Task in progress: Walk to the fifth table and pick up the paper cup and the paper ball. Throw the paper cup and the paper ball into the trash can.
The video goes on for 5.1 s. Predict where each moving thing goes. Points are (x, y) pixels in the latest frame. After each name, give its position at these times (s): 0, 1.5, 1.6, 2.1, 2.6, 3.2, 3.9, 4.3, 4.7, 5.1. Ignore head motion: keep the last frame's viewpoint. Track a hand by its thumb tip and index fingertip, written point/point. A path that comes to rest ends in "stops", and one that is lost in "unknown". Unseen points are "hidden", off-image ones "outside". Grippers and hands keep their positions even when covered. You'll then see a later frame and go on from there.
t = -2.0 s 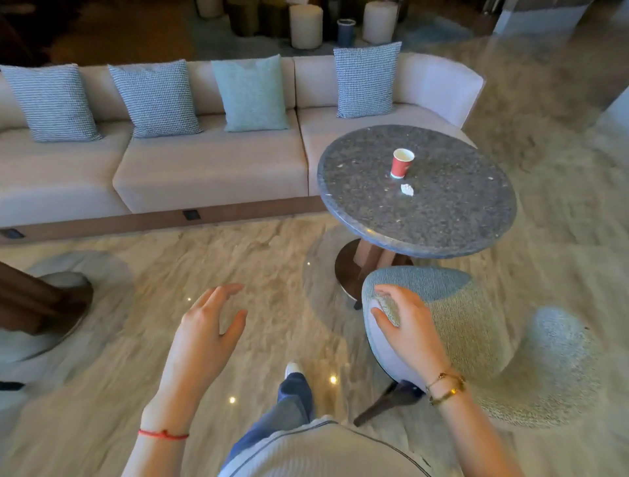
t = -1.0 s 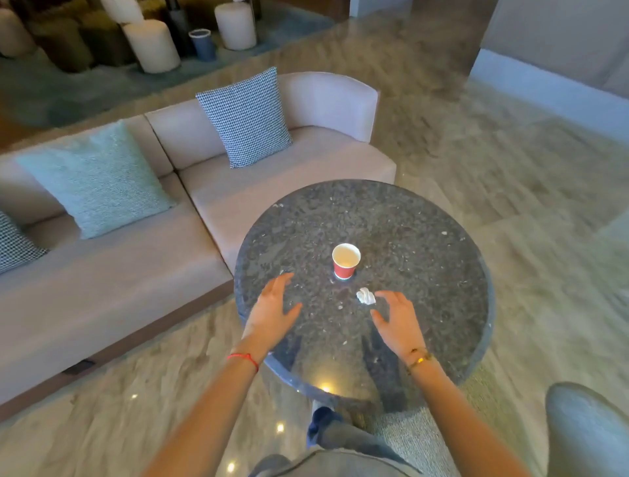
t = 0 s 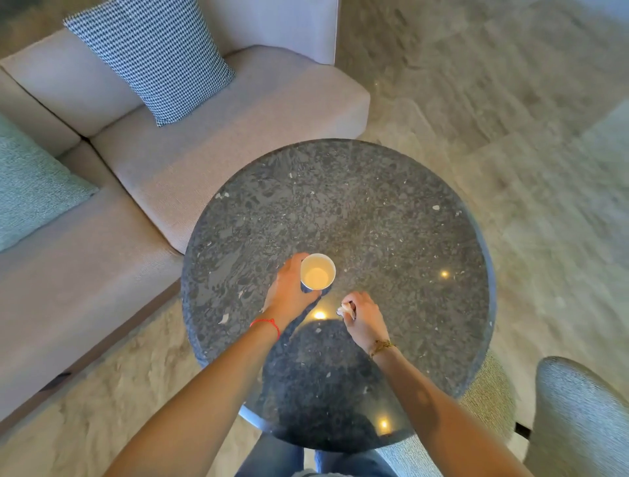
red paper cup: (317, 272) outside outside outside outside outside outside outside outside outside
small white paper ball: (345, 311) outside outside outside hidden hidden hidden hidden hidden hidden
left hand: (324, 291)/(309, 258) outside outside outside unknown
right hand: (347, 312)/(345, 307) outside outside unknown

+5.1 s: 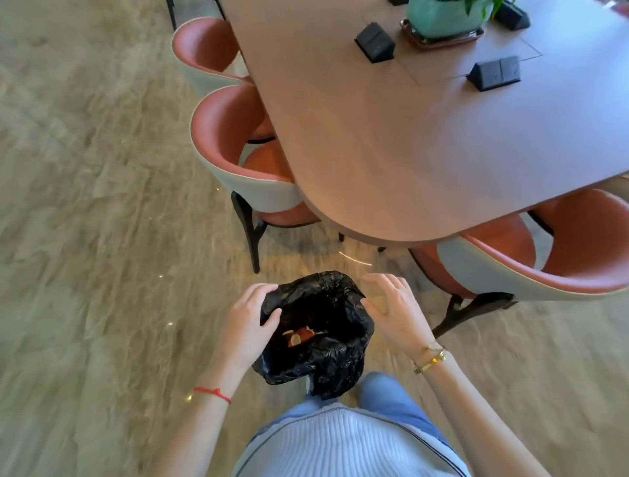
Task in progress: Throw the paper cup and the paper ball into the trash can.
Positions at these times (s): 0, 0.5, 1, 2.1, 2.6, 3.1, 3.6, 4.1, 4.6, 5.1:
left hand: (279, 309)/(277, 286) (379, 303)/(386, 280) outside outside outside outside outside outside unknown
right hand: (364, 297)/(363, 278) (474, 349)/(481, 327) outside outside outside outside outside unknown

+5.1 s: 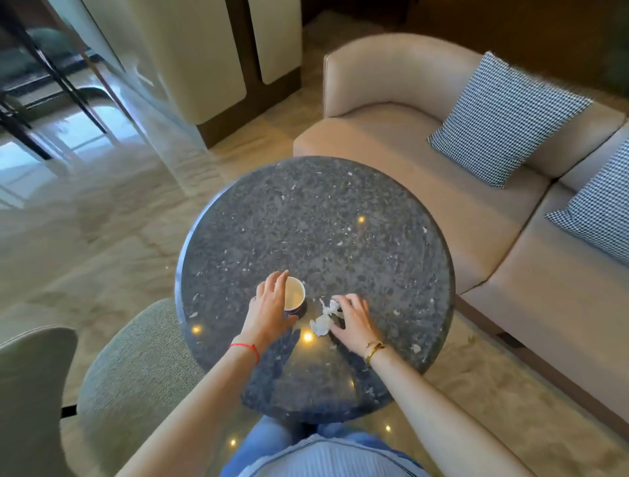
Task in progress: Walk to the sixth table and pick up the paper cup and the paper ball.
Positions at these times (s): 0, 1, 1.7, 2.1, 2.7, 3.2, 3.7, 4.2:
red paper cup: (293, 295) (281, 293) (290, 320) (292, 405) outside hidden hidden hidden
crumpled white paper ball: (325, 318) (351, 312) (383, 353) outside outside hidden hidden hidden
left hand: (297, 318)/(284, 270) (284, 312)/(275, 267) (291, 349)/(283, 295) (281, 449)/(297, 386) outside unknown
right hand: (329, 324)/(333, 301) (351, 311)/(350, 298) (379, 357)/(387, 342) outside outside unknown

